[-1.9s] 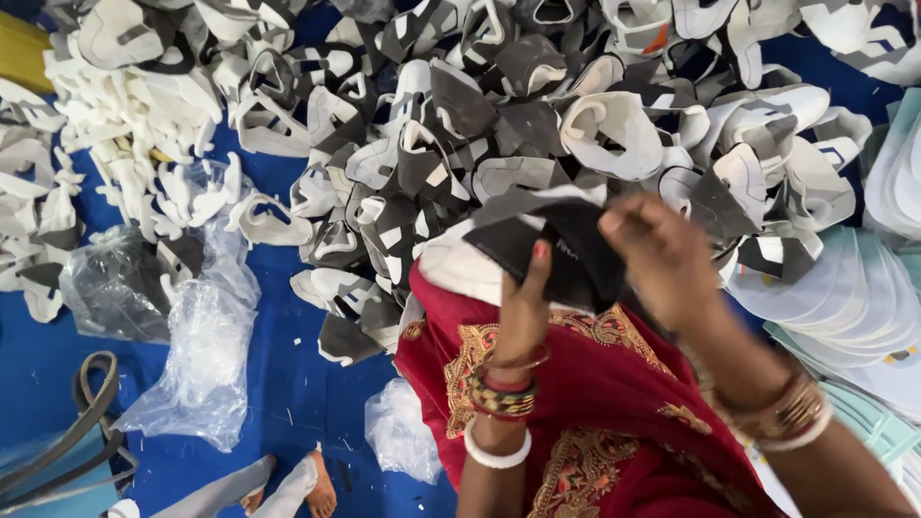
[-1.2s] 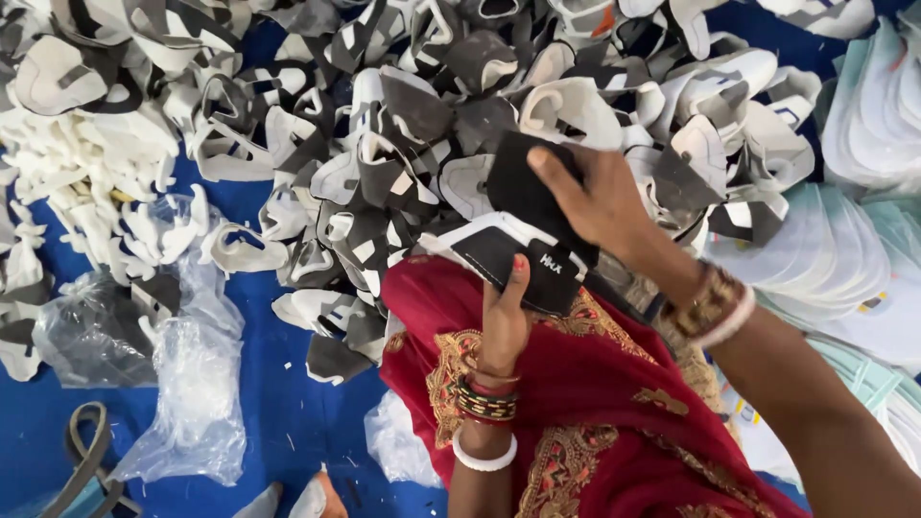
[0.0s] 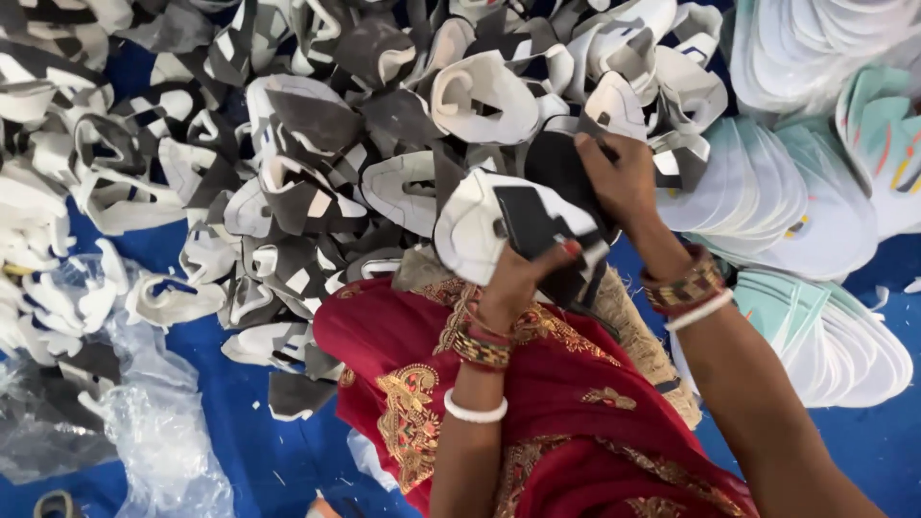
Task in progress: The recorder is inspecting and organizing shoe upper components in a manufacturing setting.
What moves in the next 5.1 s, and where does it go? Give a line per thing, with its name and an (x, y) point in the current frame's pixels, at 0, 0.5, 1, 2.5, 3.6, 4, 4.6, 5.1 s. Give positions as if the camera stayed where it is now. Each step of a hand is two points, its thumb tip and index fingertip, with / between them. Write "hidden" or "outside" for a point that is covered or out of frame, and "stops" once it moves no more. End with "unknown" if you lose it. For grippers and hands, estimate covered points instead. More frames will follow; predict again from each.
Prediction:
black and white shoe upper: (525, 223) (540, 219) (555, 271) (522, 245) (549, 217) (550, 351) hidden hidden
left hand: (557, 238)/(560, 226) (577, 294)/(545, 247) (577, 326)/(563, 272) (579, 338)/(584, 310) (559, 241)/(548, 209) (410, 330)/(426, 309) (364, 299)/(381, 273) (375, 293)/(396, 275)
right hand: (580, 138)/(599, 169) (603, 186)/(603, 210) (582, 329)/(569, 243) (583, 316)/(578, 245) (631, 209)/(624, 187) (517, 319)/(515, 296) (440, 166)/(437, 152) (409, 195)/(415, 179)

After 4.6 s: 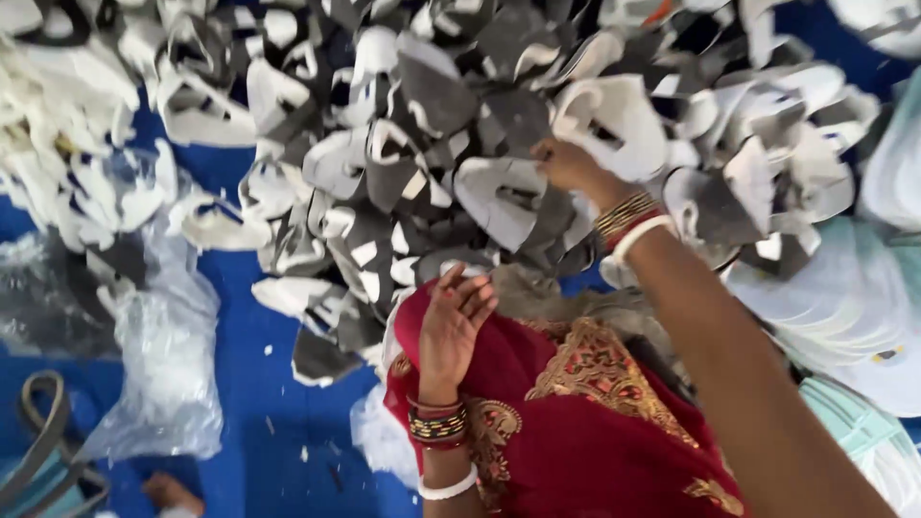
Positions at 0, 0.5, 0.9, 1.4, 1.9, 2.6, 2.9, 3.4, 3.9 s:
black and white shoe upper: (518, 204) (496, 195) (484, 253) (479, 360) (452, 355) (497, 383) (509, 392) (488, 314) (526, 283)
left hand: (438, 291)/(460, 267) (455, 289)/(478, 276) (475, 327)/(482, 307) (446, 363)/(450, 327) (415, 366)/(407, 333) (482, 392)/(492, 349) (494, 390)/(507, 352) (429, 371)/(521, 361) (505, 334)/(510, 314)
right hand: (536, 168)/(536, 153) (498, 189)/(507, 174) (558, 296)/(556, 311) (552, 389)/(520, 358) (511, 381)/(496, 352) (511, 403)/(507, 378) (516, 399)/(510, 388) (514, 439)/(503, 405) (620, 268)/(607, 263)

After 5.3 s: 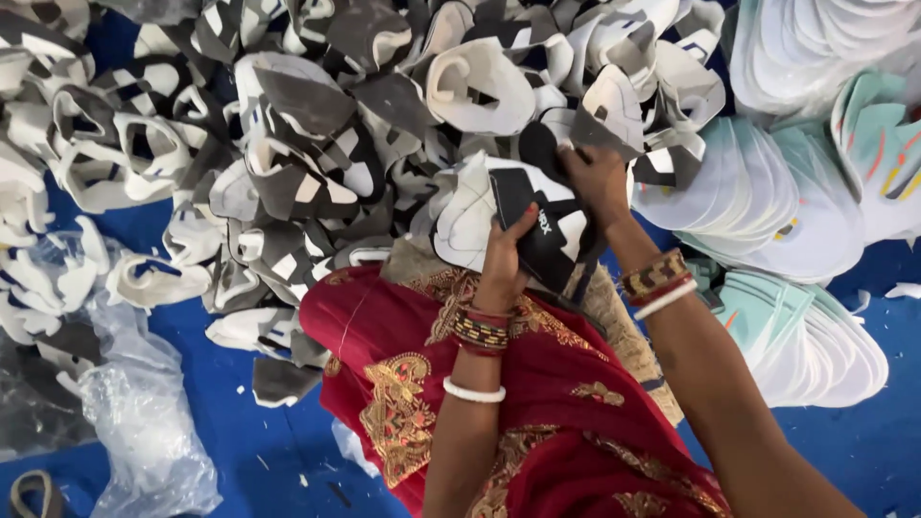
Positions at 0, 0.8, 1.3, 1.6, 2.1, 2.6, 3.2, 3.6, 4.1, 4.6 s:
black and white shoe upper: (518, 213) (528, 206) (557, 212) (575, 231) (559, 252) (556, 242) (501, 236) (525, 233) (529, 204) (553, 379)
white and grey shoe upper with orange heel tab: (444, 236) (444, 236) (444, 236) (444, 236) (444, 236) (444, 236) (444, 236) (444, 236) (444, 236) (464, 210)
left hand: (530, 210)/(532, 201) (561, 254)/(553, 218) (564, 289)/(555, 259) (512, 312)/(514, 254) (561, 254)/(555, 236) (541, 301)/(526, 245) (547, 331)/(548, 289) (573, 267)/(570, 248) (564, 243)/(545, 204) unknown
right hand: (562, 148)/(572, 161) (572, 153)/(573, 169) (612, 221)/(613, 221) (649, 324)/(627, 204) (583, 221)/(596, 212) (636, 230)/(633, 210) (562, 318)/(563, 245) (609, 245)/(608, 228) (605, 214)/(601, 211) (524, 352)/(522, 324)

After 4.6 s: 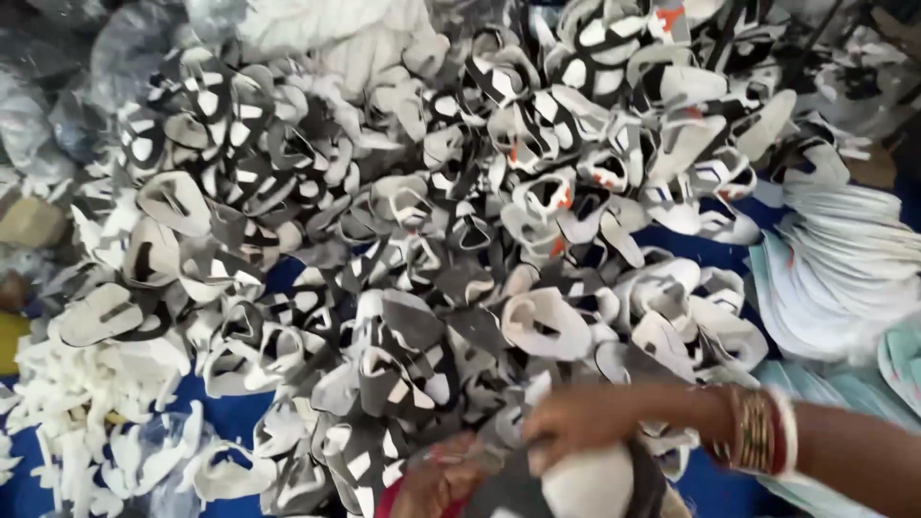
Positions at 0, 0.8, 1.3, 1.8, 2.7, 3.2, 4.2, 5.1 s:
white and grey shoe upper with orange heel tab: (496, 355) (501, 353) (441, 317) (439, 464) (438, 394) (475, 377) (549, 340) (558, 333)
right hand: (550, 449)/(548, 436) (518, 335)/(548, 334) (485, 297)/(489, 294) (497, 393)/(485, 392) (472, 341)/(476, 344) (491, 329)/(509, 341) (579, 310)/(587, 329) (593, 374)/(594, 326)

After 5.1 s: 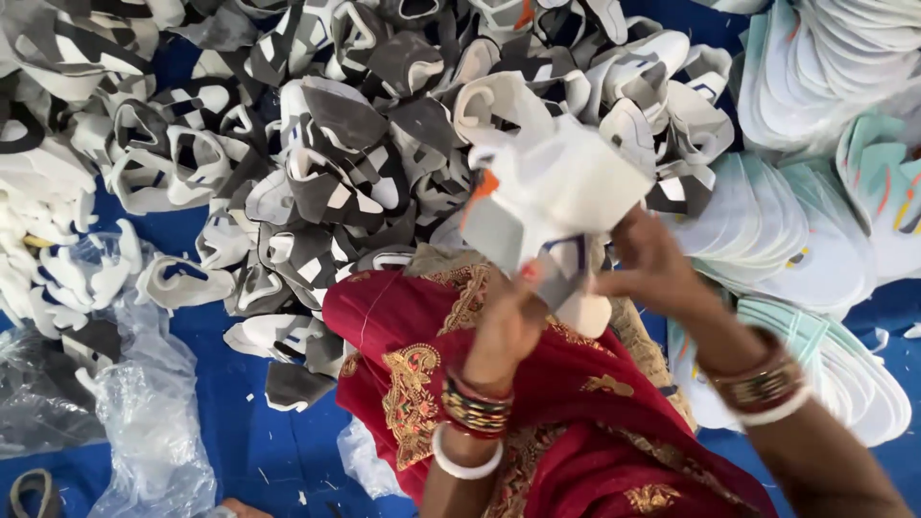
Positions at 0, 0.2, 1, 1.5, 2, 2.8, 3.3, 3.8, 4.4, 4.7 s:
white and grey shoe upper with orange heel tab: (554, 209) (570, 256) (587, 233) (531, 213) (530, 237) (546, 197) (525, 265) hidden hidden hidden
black and white shoe upper: (423, 134) (423, 134) (423, 134) (423, 134) (423, 134) (423, 134) (423, 134) (423, 134) (448, 123) (433, 117)
left hand: (539, 256)/(532, 212) (578, 263)/(563, 232) (518, 308)/(529, 245) (552, 323)/(553, 281) (578, 267)/(573, 244) (576, 238)/(571, 220) (403, 280)/(425, 259) (364, 270)/(382, 246) (399, 255)/(414, 233) (388, 246)/(406, 225)
right hand: (592, 255)/(598, 192) (575, 239)/(583, 214) (661, 247)/(641, 213) (597, 275)/(579, 223) (596, 246)/(598, 226) (618, 196)/(613, 191) (502, 246)/(492, 243) (475, 102)/(483, 112) (455, 157)/(464, 147) (456, 148)/(450, 131)

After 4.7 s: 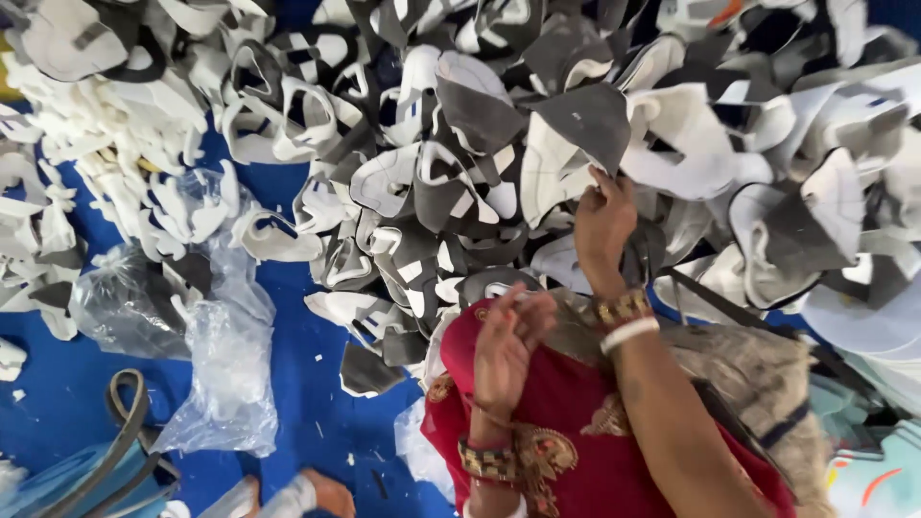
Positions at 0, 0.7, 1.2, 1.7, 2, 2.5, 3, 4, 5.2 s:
black and white shoe upper: (576, 147) outside outside outside (737, 453) (735, 384) (732, 384) (801, 475) (760, 457)
left hand: (501, 312)/(522, 284) (446, 458)/(487, 397) (523, 440)/(526, 388) (536, 380)/(554, 350) (656, 315)/(673, 313) (711, 345)/(717, 326) (714, 398)/(712, 370) (714, 365)/(709, 335) (730, 398)/(730, 374)
right hand: (592, 190)/(591, 170) outside (613, 419)/(607, 405) (593, 311)/(622, 319) (760, 292)/(775, 302) (762, 249)/(756, 262) (756, 281)/(744, 299) (769, 344)/(792, 356) (767, 393)/(787, 366)

